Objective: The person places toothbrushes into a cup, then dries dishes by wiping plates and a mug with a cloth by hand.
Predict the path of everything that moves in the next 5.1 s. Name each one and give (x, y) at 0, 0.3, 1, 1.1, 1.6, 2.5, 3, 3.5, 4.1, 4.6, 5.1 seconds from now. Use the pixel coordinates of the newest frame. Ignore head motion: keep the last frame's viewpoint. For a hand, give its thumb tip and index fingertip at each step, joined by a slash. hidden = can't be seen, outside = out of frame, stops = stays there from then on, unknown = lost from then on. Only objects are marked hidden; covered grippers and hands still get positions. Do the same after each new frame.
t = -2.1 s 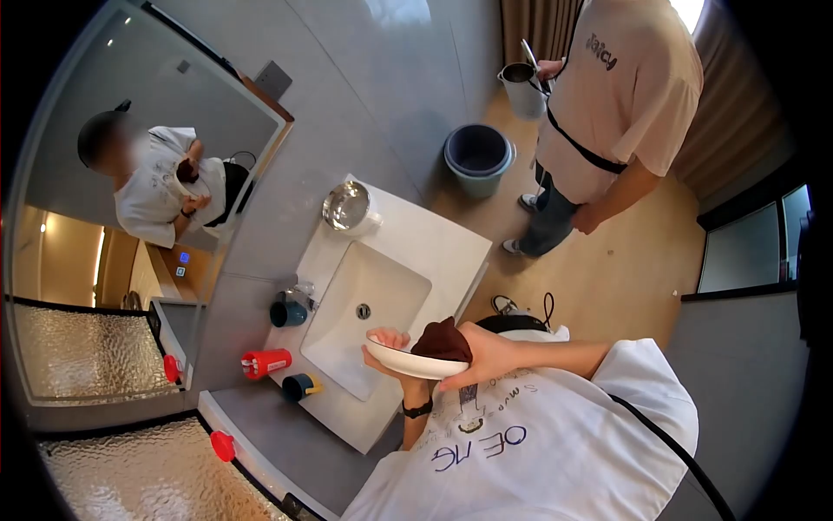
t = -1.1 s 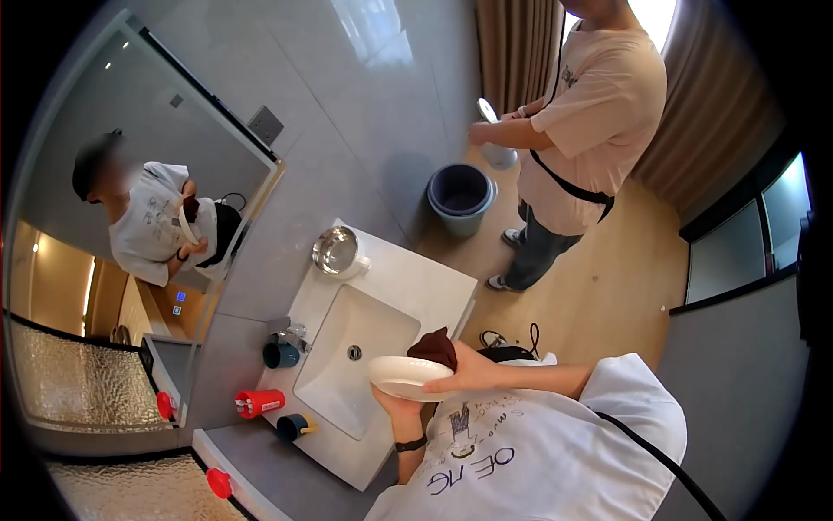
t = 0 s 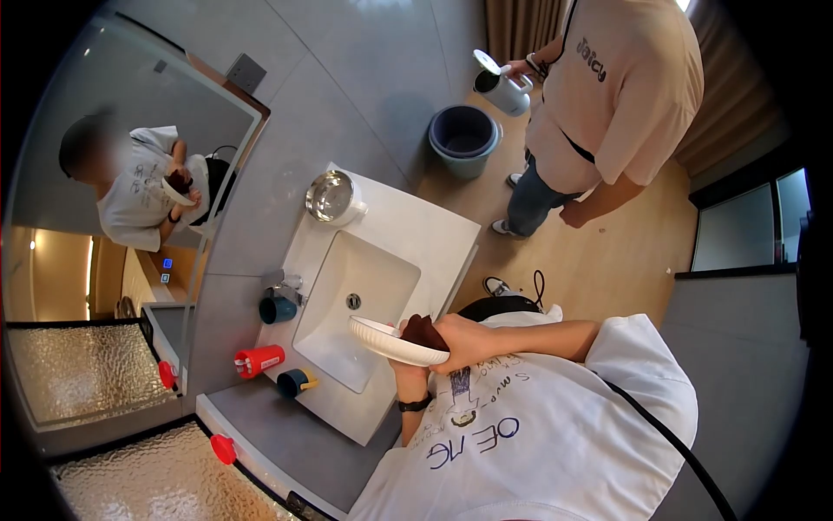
white ribbed plate: (398, 343) (399, 343) (408, 339) (408, 339) (409, 339) (414, 339) (412, 342) (413, 342) (405, 353) (393, 381) (390, 388)
dark brown cloth: (423, 333) (424, 333) (428, 330) (429, 330) (430, 329) (435, 327) (431, 331) (430, 333) (423, 344) (405, 369) (397, 382)
left hand: (383, 332)/(403, 332) (382, 334)/(403, 332) (393, 332)/(414, 321) (390, 333)/(416, 317) (391, 332)/(414, 319) (397, 336)/(415, 320) (396, 338)/(415, 322) (397, 339)/(411, 324) (385, 351)/(396, 336) (373, 380)/(376, 364) (373, 386)/(375, 369)
right hand: (436, 370)/(433, 351) (436, 369)/(433, 351) (440, 367)/(433, 348) (440, 368)/(432, 349) (441, 367)/(432, 348) (446, 363)/(438, 347) (446, 370)/(435, 352) (441, 369)/(429, 350) (430, 381)/(418, 362) (423, 401)/(409, 383) (417, 411)/(404, 394)

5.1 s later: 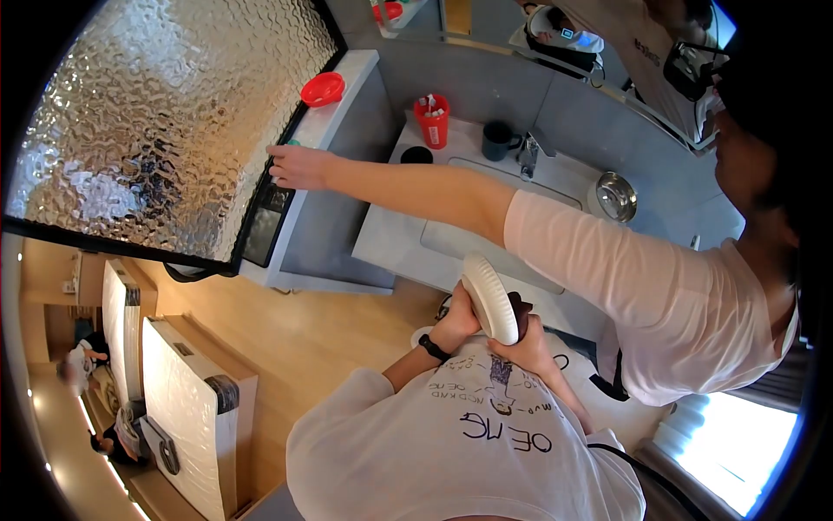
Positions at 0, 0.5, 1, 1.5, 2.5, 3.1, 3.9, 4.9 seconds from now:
white ribbed plate: (489, 298) (481, 299) (446, 291) (441, 283) (483, 276) (487, 283) (444, 286) (432, 283)
dark brown cloth: (519, 314) (509, 314) (475, 293) (469, 289) (518, 289) (506, 283) (470, 294) (472, 300)
left hand: (470, 272)/(492, 272) (463, 274)/(482, 272) (400, 259)/(420, 263) (419, 248)/(424, 243) (478, 230)/(467, 251) (489, 248)/(469, 251) (449, 255)/(430, 240) (367, 178)/(355, 167)
right hand: (492, 341)/(501, 321) (482, 344)/(492, 323) (439, 305)/(443, 270) (437, 311)/(447, 292) (482, 306)/(498, 290) (478, 306)/(491, 295) (430, 312)/(448, 295) (428, 320)/(448, 300)

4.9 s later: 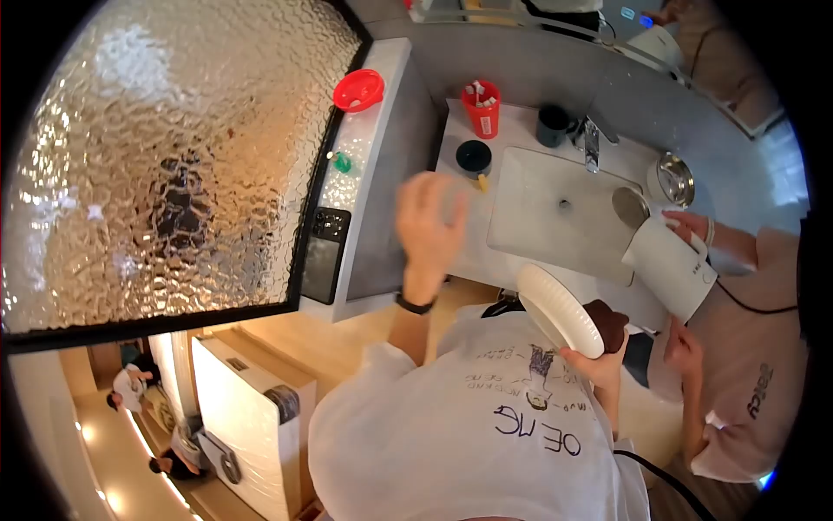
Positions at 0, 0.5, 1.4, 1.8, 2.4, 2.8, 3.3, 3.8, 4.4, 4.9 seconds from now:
white ribbed plate: (560, 310) (557, 308) (570, 309) (562, 287) (563, 256) (554, 268) (552, 252) (565, 248) (559, 241) (522, 234)
dark brown cloth: (605, 324) (598, 317) (607, 298) (621, 275) (572, 289) (589, 255) (569, 277) (557, 287) (561, 273) (561, 266)
left hand: (467, 196)/(451, 183) (346, 165)/(328, 138) (564, 305)/(546, 289) (510, 291)/(537, 268) (525, 269)/(546, 259) (529, 275)/(541, 251) (513, 257)/(538, 244) (511, 247)/(548, 243) (485, 254)/(529, 236) (466, 273)/(477, 245)
right hand: (562, 352)/(580, 326) (560, 347)/(573, 324) (576, 334)/(589, 293) (607, 281)/(601, 261) (551, 332)/(571, 309) (571, 286)/(596, 245) (564, 315)/(569, 272) (566, 318)/(561, 271) (550, 302)/(549, 253) (566, 263)/(556, 217)

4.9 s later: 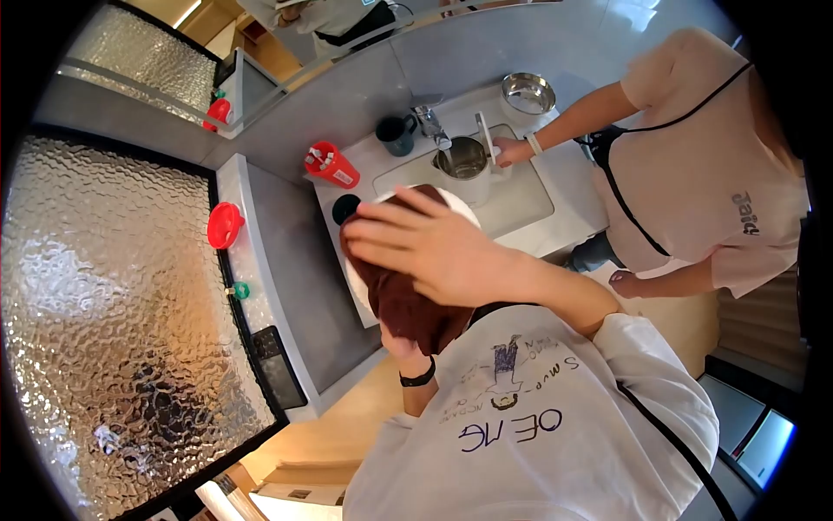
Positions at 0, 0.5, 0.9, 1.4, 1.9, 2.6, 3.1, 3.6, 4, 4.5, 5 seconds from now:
white ribbed plate: (406, 250) (429, 240) (480, 242) (484, 266) (486, 280) (363, 281) (367, 276) stops
dark brown cloth: (409, 274) (481, 247) (507, 303) (469, 308) (547, 215) (494, 255) (475, 256) (518, 249) (541, 258) (507, 224) (489, 198)
left hand: (379, 315)/(380, 284) (411, 316)/(412, 264) (417, 347)/(451, 256) unknown
right hand: (416, 265)/(368, 243) (520, 238)/(492, 195) (501, 320)/(506, 256) (470, 287)/(459, 251) (560, 199)/(527, 206) (486, 245)/(467, 258) (470, 247)/(452, 259) (503, 270)/(511, 263) (522, 256)/(515, 249) (567, 185)/(548, 194) (515, 161)/(491, 166)

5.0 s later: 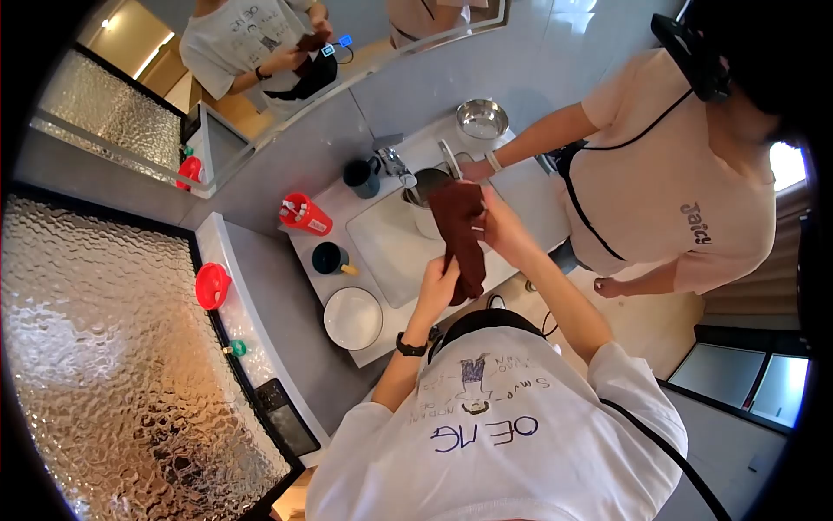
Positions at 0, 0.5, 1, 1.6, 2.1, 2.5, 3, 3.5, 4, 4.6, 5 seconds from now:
dark brown cloth: (459, 234) (441, 269) (436, 288) (450, 309) (427, 288) (416, 261) (437, 283) (455, 247) (464, 282) (472, 291) (440, 227)
teal and yellow mug: (331, 259) (331, 259) (331, 259) (331, 259) (331, 259) (331, 259) (331, 259) (331, 259) (331, 259) (331, 259) (356, 264)
left hand: (462, 262)/(463, 255) (419, 284)/(422, 276) (388, 293)/(392, 298) (401, 321)/(396, 313) (359, 287)/(363, 284) (408, 278)/(409, 267) (416, 290)/(414, 280) (434, 273)/(435, 268) (446, 289)/(441, 289) (357, 272)/(343, 280) (341, 274)/(343, 271)
right hand: (480, 198)/(458, 203) (473, 261)/(463, 262) (480, 258)/(480, 249) (498, 291)/(492, 275) (481, 246)/(479, 238) (426, 291)/(419, 264) (459, 281)/(444, 246) (486, 256)/(482, 249) (482, 268)/(482, 267) (488, 289)/(471, 281) (452, 235)/(437, 210)

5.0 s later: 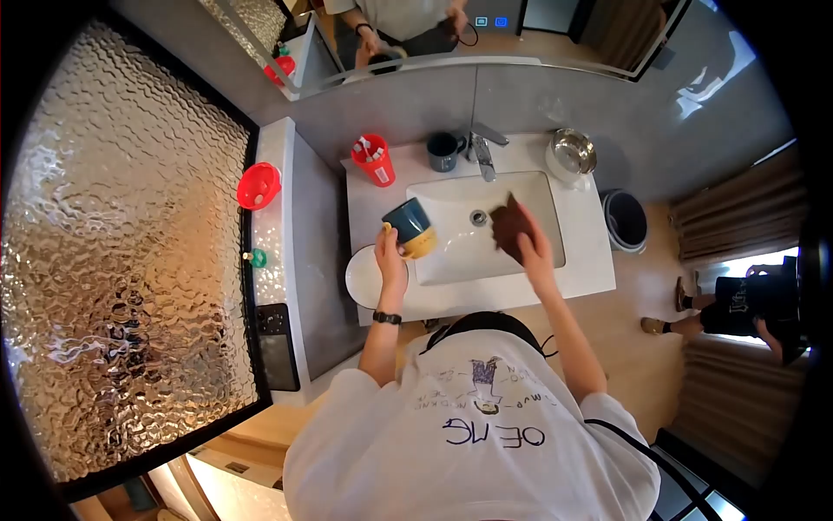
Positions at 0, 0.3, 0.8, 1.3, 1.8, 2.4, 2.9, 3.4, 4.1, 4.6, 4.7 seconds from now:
dark brown cloth: (512, 229) (439, 189) (382, 268) (340, 265) (389, 265) (479, 214) (565, 249) (565, 239) (508, 282) (460, 270) (467, 274)
teal and yellow mug: (410, 228) (432, 254) (395, 251) (369, 282) (373, 261) (472, 251) (535, 285) (537, 275) (478, 269) (425, 274) (424, 282)
left hand: (393, 230)/(395, 228) (405, 250)/(416, 248) (370, 264)/(386, 256) (330, 279)/(347, 268) (339, 272)/(361, 277) (454, 251)/(442, 218) (531, 274)/(520, 238) (520, 254)/(524, 229) (503, 302)/(473, 226) (452, 304)/(420, 236) (449, 311)/(422, 244)
right hand: (518, 242)/(515, 213) (446, 193)/(442, 177) (393, 301)/(376, 263) (354, 324)/(346, 263) (391, 331)/(407, 247) (487, 281)/(499, 199) (582, 321)/(572, 239) (570, 300)/(570, 229) (509, 298)/(524, 273) (474, 298)/(476, 276) (483, 292)/(482, 274)

